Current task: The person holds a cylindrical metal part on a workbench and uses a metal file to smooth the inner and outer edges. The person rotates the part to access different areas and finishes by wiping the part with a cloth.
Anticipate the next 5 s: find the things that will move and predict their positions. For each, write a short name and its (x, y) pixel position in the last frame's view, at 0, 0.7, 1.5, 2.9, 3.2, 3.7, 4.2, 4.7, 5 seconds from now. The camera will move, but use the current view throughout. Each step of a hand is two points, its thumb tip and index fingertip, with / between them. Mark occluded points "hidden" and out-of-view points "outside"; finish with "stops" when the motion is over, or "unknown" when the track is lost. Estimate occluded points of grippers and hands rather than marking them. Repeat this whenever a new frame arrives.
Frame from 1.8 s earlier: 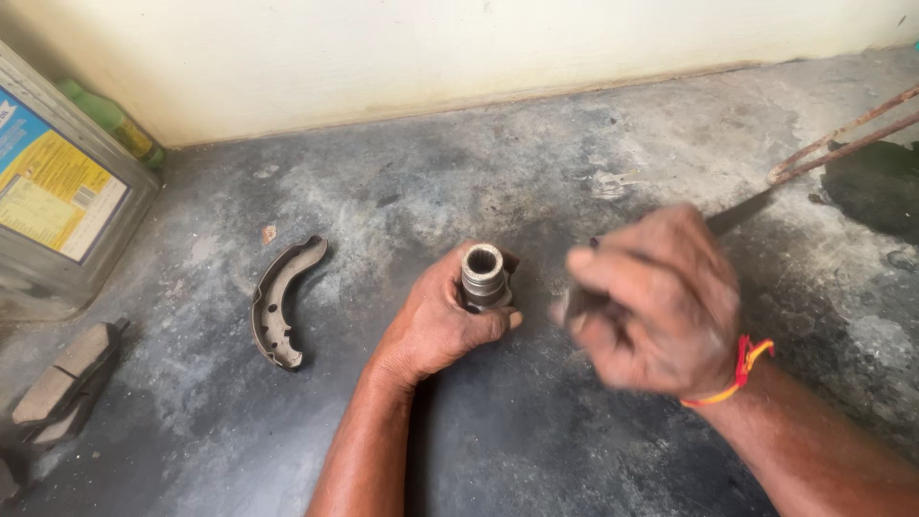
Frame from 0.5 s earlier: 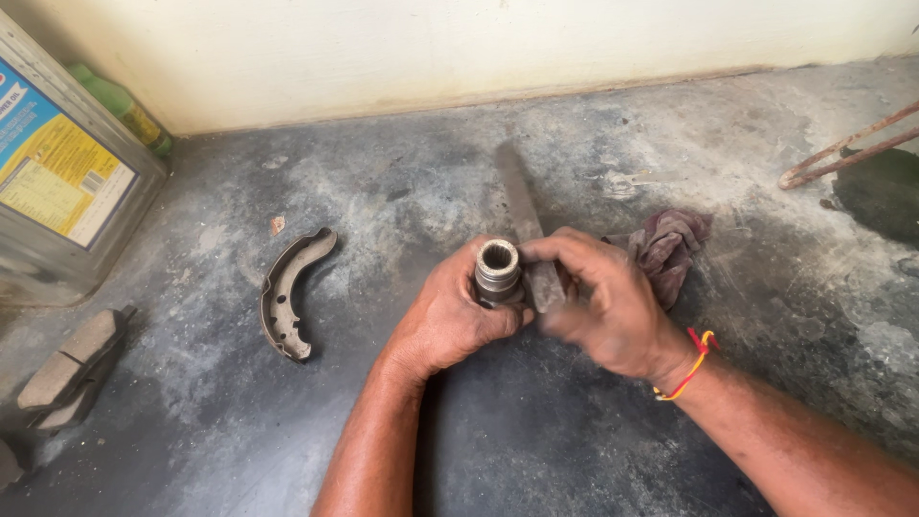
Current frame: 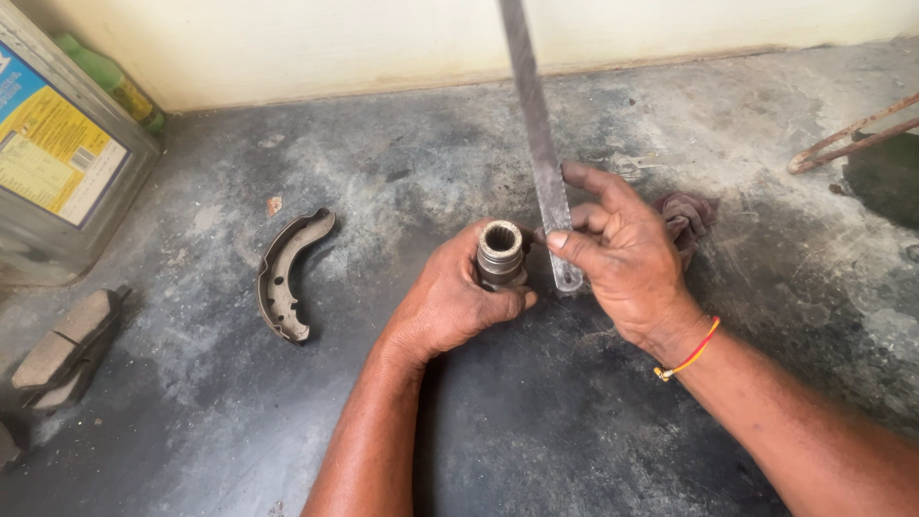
long flat metal file blade: (537, 129) (683, 113) (657, 85) (557, 132) (557, 127) stops
left hand: (534, 306)/(529, 246) (539, 310)/(528, 245) (534, 310)/(526, 258) (528, 311)/(515, 252) (529, 311)/(516, 249) (530, 310)/(513, 251) (538, 316)/(511, 227) (530, 310)/(512, 242) (528, 309)/(510, 242)
right hand: (554, 239)/(560, 175) (579, 213)/(582, 169) (565, 195)/(557, 151) (537, 226)/(525, 190) (534, 227)/(525, 188) stops

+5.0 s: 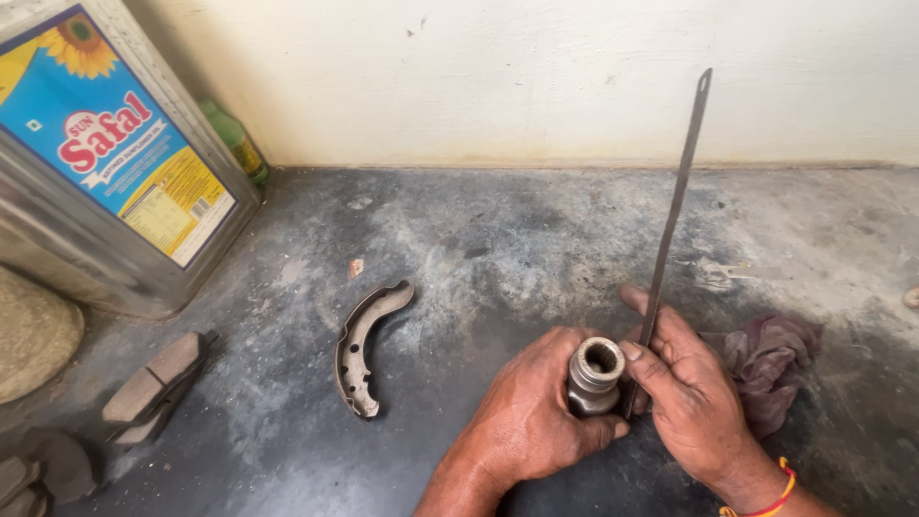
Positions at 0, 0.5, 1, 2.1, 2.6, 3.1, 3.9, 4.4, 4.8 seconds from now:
cylindrical splined metal part: (595, 376) (597, 374) (590, 376) (591, 373) (576, 362) stops
long flat metal file blade: (669, 240) (673, 237) (665, 233) (676, 233) (724, 236) (719, 236) (721, 241) (716, 238) (709, 238)
left hand: (623, 439)/(606, 357) (624, 437)/(605, 360) (612, 437)/(593, 362) (620, 435)/(596, 364) (608, 420)/(580, 350) (607, 419)/(578, 353) (609, 421)/(580, 354) (610, 420)/(581, 353) (609, 416)/(577, 346)
right hand: (631, 349)/(624, 296) (633, 346)/(627, 297) (628, 348)/(619, 299) (633, 347)/(624, 296) (655, 330)/(644, 284) stops

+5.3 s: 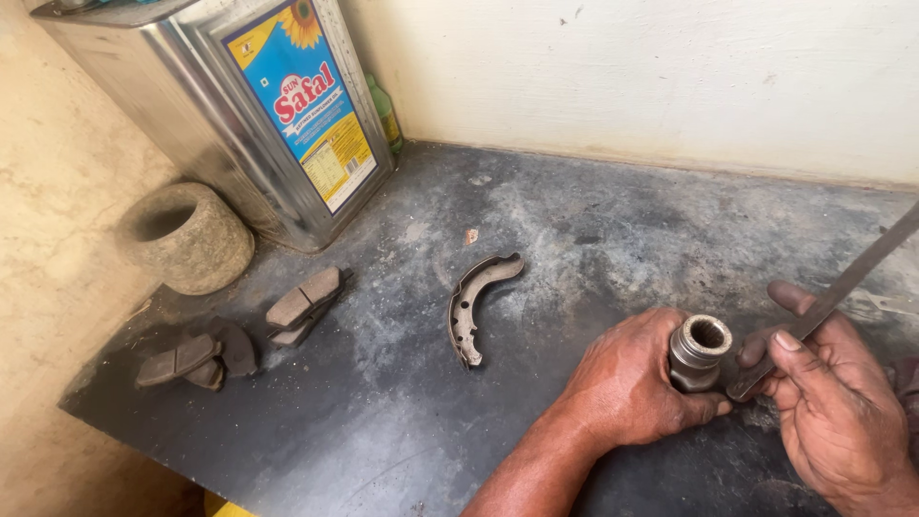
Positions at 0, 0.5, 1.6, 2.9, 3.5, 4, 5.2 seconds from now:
long flat metal file blade: (876, 253) (873, 252) (877, 247) (862, 253) (856, 259) (850, 264) (844, 269)
left hand: (725, 416)/(696, 348) (725, 416)/(696, 348) (727, 415)/(696, 351) (714, 399)/(681, 336) stops

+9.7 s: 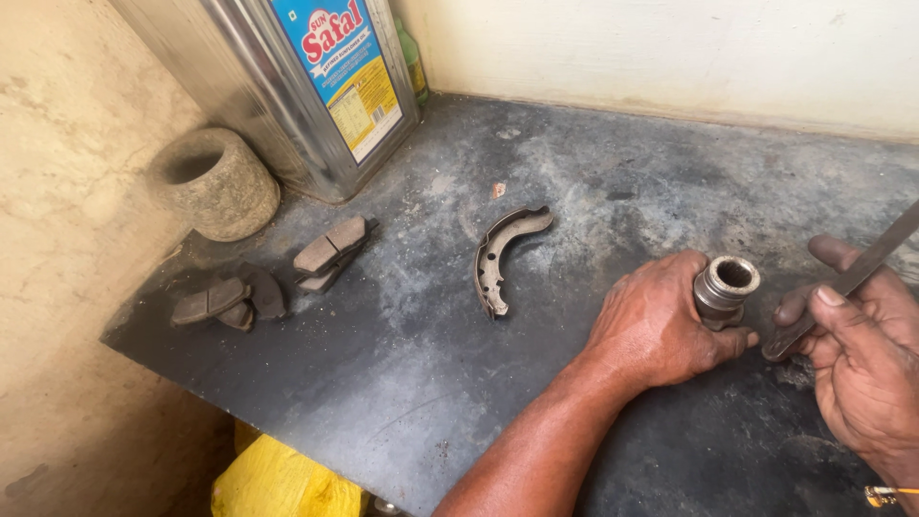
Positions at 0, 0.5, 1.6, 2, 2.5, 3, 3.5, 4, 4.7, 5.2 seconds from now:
cylindrical splined metal part: (725, 292) (724, 294) (724, 295) (725, 294) (721, 294) (715, 295) (700, 283) (706, 291) (714, 308) (713, 303)
long flat metal file blade: (899, 230) (903, 229) (900, 229) (898, 231) (891, 239) (880, 249) (868, 265) (894, 242) outside outside
left hand: (751, 347)/(715, 287) (752, 350)/(715, 292) (753, 349)/(717, 290) (751, 350)/(714, 293) (748, 350)/(712, 287) (749, 348)/(717, 287) (738, 334)/(700, 272) (747, 340)/(708, 283) (736, 356)/(722, 306) (738, 352)/(726, 309)
right hand: (828, 295)/(821, 263) (828, 295)/(818, 263) (827, 296)/(820, 263) (826, 295)/(815, 264) (826, 299)/(814, 269) (816, 302)/(804, 264) (813, 308)/(804, 270) (814, 305)/(806, 258) (850, 261)/(840, 221) (835, 257)/(822, 218)

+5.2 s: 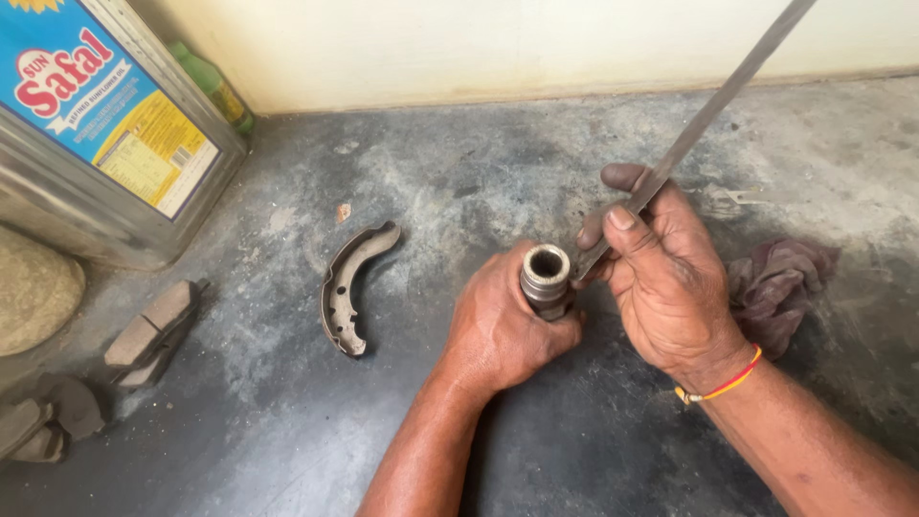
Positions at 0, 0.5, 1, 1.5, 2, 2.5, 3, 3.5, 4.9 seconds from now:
cylindrical splined metal part: (546, 281) (537, 271) (531, 268) (538, 269) (532, 271) (530, 266) (527, 273) (532, 272) (525, 268)
long flat metal file blade: (704, 118) (704, 133) (703, 142) (711, 141) (709, 150) (714, 151) (718, 149) (717, 157) (692, 317)
left hand: (577, 324)/(559, 284) (576, 310)/(544, 268) (582, 306)/(534, 266) (568, 314)/(542, 256) (573, 306)/(532, 266) (577, 300)/(527, 256) (571, 316)/(528, 262) (573, 316)/(528, 259) (560, 307)/(532, 271)
right hand: (621, 214)/(609, 178) (603, 235)/(603, 204) (607, 222)/(607, 205) (615, 221)/(614, 206) (607, 228)/(612, 209) (603, 234)/(613, 212) (606, 229)/(617, 210) (617, 221)/(622, 207) (555, 299)/(559, 275)

